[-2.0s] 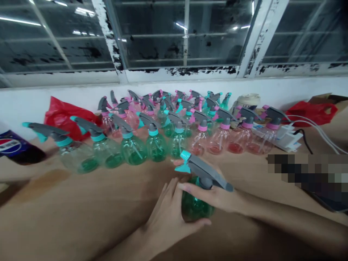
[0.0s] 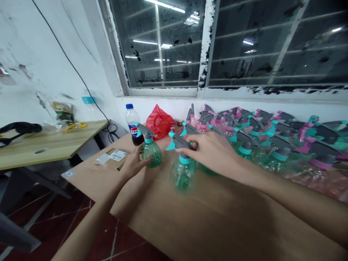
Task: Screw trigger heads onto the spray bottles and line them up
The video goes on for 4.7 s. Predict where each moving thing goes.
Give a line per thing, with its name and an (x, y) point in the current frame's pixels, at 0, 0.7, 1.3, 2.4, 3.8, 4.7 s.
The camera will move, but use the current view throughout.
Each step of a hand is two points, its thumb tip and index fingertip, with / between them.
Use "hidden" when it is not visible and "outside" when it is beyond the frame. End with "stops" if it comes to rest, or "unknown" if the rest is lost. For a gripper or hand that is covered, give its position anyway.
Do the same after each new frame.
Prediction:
green spray bottle with grey and teal trigger: (148, 153) (158, 148) (158, 146) (164, 143) stops
green spray bottle with grey and teal trigger: (183, 170) (215, 186) (214, 183) (328, 245) outside outside
right hand: (180, 149)/(191, 154) (225, 175)/(227, 163) (218, 192)/(220, 167) outside/(347, 222) outside outside

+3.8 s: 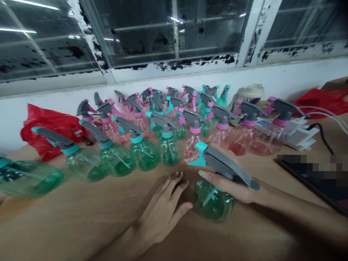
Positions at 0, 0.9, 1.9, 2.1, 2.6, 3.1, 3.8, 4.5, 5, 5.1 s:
green spray bottle with grey and teal trigger: (214, 193) (213, 198) (217, 200) (217, 200) (213, 198) (214, 197) (214, 198) (215, 198) (216, 201) (217, 201)
left hand: (190, 203)/(189, 183) (189, 201)/(188, 185) (188, 199)/(189, 185) (188, 200)/(189, 185) (189, 201)/(189, 185) (189, 201)/(190, 186) (188, 201)/(188, 185) (189, 200)/(188, 185) (187, 197)/(190, 184) (187, 197)/(190, 183)
right hand: (203, 174)/(197, 166) (197, 181)/(195, 168) (200, 176)/(203, 180) (199, 178)/(195, 172) (199, 178)/(207, 181) (201, 172)/(200, 174) (197, 177)/(192, 166) (197, 180)/(188, 166) (197, 193)/(198, 185) (201, 197)/(197, 186)

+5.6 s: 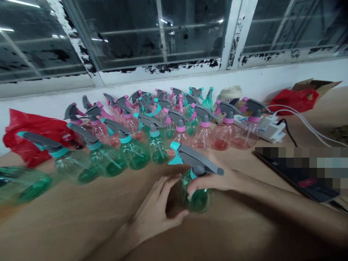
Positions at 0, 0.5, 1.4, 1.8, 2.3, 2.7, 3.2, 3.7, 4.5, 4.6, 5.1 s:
green spray bottle with grey and teal trigger: (197, 186) (198, 187) (112, 215) (46, 230) (36, 199) (37, 193) (41, 188) (45, 183) (45, 176) stops
green spray bottle with grey and teal trigger: (73, 164) (73, 164) (73, 164) (73, 164) (73, 164) (71, 174) (30, 182) (84, 212) (92, 214) (99, 217) (148, 209)
left hand: (180, 209)/(181, 179) (192, 212)/(184, 172) (120, 237)/(104, 202) (48, 251)/(31, 223) (40, 212)/(15, 194) (39, 208)/(13, 191) (44, 202)/(21, 188) (48, 196)/(25, 182) (36, 229)/(24, 208) (55, 248)/(47, 213) (153, 238)/(134, 189)
right hand: (181, 194)/(182, 173) (213, 209)/(206, 171) (118, 239)/(126, 196) (47, 212)/(66, 183) (3, 154)/(39, 140) (30, 155)/(43, 151) outside/(2, 137) (32, 189)/(59, 181) (41, 210)/(82, 202) (52, 208)/(89, 203) (115, 215)/(147, 201)

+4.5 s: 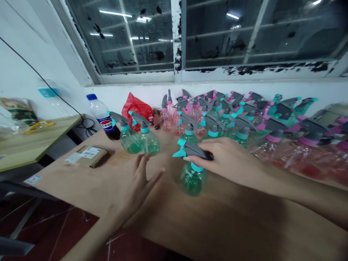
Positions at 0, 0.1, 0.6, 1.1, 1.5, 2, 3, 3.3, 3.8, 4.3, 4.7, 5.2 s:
green spray bottle with grey and teal trigger: (194, 175) (199, 180) (233, 192) (291, 210) (293, 203) (298, 193) (293, 192) (294, 190) (299, 193) (295, 192) (296, 192) (299, 194)
left hand: (161, 169)/(153, 153) (177, 186)/(168, 161) (250, 218)/(231, 171) (330, 253)/(291, 187) (310, 237)/(284, 180) (267, 219)/(267, 181) (280, 225)/(261, 181) (276, 221)/(259, 181) (274, 219)/(257, 183) (269, 212)/(257, 181) stops
right hand: (189, 159)/(205, 164) (195, 160)/(210, 166) (255, 184)/(265, 185) (312, 199)/(299, 172) (312, 179)/(305, 170) (305, 170)/(301, 170) (294, 170)/(280, 161) (299, 167)/(290, 163) (307, 168)/(298, 171) (301, 171)/(301, 171) (302, 168)/(291, 163) (305, 168)/(299, 169)

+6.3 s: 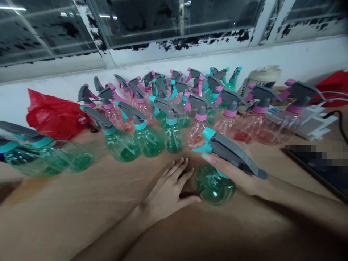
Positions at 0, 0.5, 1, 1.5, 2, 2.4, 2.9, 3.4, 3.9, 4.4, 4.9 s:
green spray bottle with grey and teal trigger: (215, 178) (218, 178) (216, 173) (216, 173) (217, 174) (216, 174) (212, 176) (151, 200) (93, 183) (90, 167) (96, 161)
green spray bottle with grey and teal trigger: (120, 143) (120, 143) (120, 143) (120, 143) (120, 143) (120, 143) (120, 143) (120, 143) (120, 143) (115, 149) (142, 192)
left hand: (201, 203)/(194, 169) (200, 201)/(192, 169) (199, 201)/(192, 168) (199, 201)/(192, 170) (198, 203)/(193, 172) (196, 205)/(195, 169) (199, 203)/(193, 164) (159, 220)/(147, 191) (83, 199)/(71, 179) (83, 178)/(70, 165) (88, 171)/(77, 156)
right hand: (205, 157)/(203, 155) (208, 158)/(211, 163) (205, 153)/(211, 158) (205, 153)/(201, 151) (206, 150)/(213, 160) (204, 154)/(198, 143) (202, 160)/(200, 131) (109, 209)/(111, 162) (66, 142)/(84, 130) (80, 122)/(96, 122) (96, 176)/(116, 169)

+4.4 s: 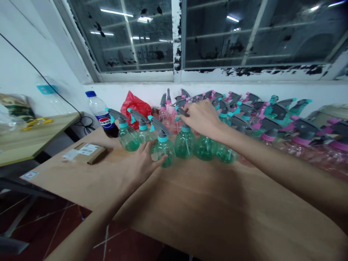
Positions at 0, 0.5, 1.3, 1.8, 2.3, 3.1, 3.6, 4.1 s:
green spray bottle with grey and teal trigger: (163, 149) (166, 146) (167, 141) (168, 136) stops
green spray bottle with grey and teal trigger: (185, 141) (215, 178) (234, 190) (247, 197) (280, 198) (286, 190) (286, 191) hidden
left hand: (165, 154)/(159, 142) (167, 151)/(162, 138) (169, 148)/(163, 138) (259, 226)/(238, 178) (293, 223)/(273, 184) (267, 214)/(256, 178) (268, 214)/(258, 180) (265, 214)/(258, 179)
right hand: (181, 116)/(185, 117) (211, 151)/(217, 152) unknown

